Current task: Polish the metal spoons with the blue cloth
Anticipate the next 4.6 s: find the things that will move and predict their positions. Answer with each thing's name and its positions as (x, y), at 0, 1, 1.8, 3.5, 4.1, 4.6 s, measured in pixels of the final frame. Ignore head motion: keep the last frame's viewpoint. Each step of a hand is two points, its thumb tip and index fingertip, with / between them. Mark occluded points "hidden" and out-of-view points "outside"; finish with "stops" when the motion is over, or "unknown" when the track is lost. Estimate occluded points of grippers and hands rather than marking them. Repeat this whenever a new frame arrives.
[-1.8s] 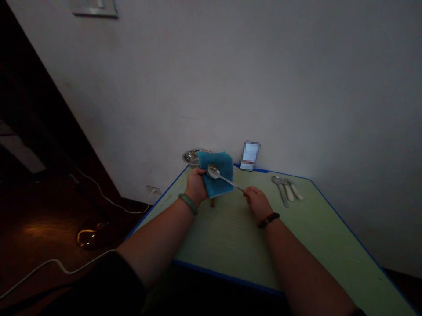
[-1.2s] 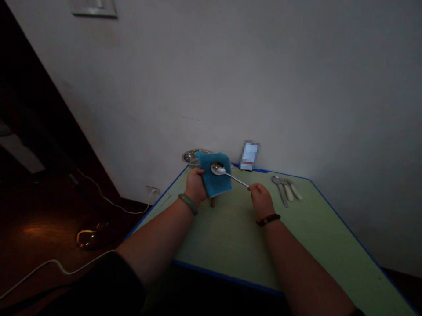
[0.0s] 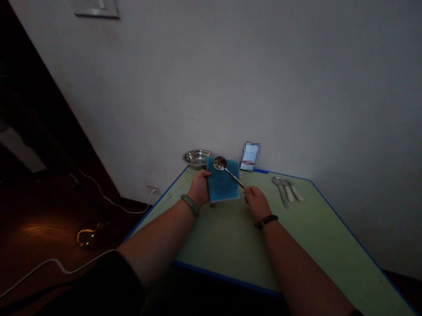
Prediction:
blue cloth: (223, 181) (227, 185) (229, 186) (224, 178) (231, 182) (234, 185)
left hand: (212, 174)/(223, 166) (217, 177)/(230, 171) (221, 183)/(231, 170) (221, 170)/(224, 169) (231, 179)/(233, 172) (236, 183)/(239, 179)
right hand: (245, 187)/(245, 196) (241, 188)/(242, 200) (238, 187)/(238, 198) (239, 192)/(235, 196) stops

